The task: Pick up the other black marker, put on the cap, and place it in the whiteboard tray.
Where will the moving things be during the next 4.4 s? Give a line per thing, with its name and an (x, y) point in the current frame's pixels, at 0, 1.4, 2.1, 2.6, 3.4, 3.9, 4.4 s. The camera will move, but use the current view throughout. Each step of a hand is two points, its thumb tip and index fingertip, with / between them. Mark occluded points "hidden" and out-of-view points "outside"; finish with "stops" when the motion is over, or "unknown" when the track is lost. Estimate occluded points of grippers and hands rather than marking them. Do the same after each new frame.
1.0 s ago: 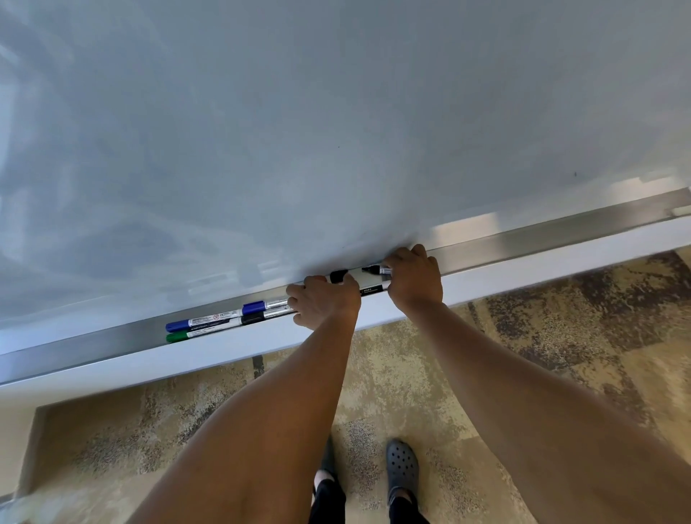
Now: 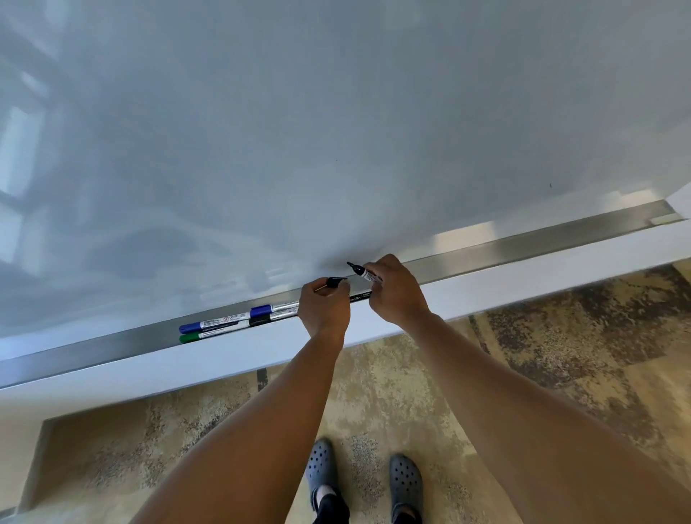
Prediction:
black whiteboard marker: (370, 276) (327, 270) (321, 265) (277, 155) (266, 129) (308, 234) (336, 282)
black marker cap: (335, 282) (273, 268) (269, 266) (211, 166) (192, 141) (262, 242) (305, 289)
left hand: (345, 281)/(333, 280) (261, 261)/(266, 261) (245, 261)/(257, 264) (173, 163)/(198, 166) (142, 135)/(170, 142) (237, 243)/(245, 237) (276, 293)/(283, 289)
right hand: (378, 288)/(364, 268) (326, 276)/(307, 260) (309, 269)/(308, 262) (266, 167)/(256, 156) (255, 140)/(248, 129) (312, 240)/(292, 231) (347, 284)/(320, 278)

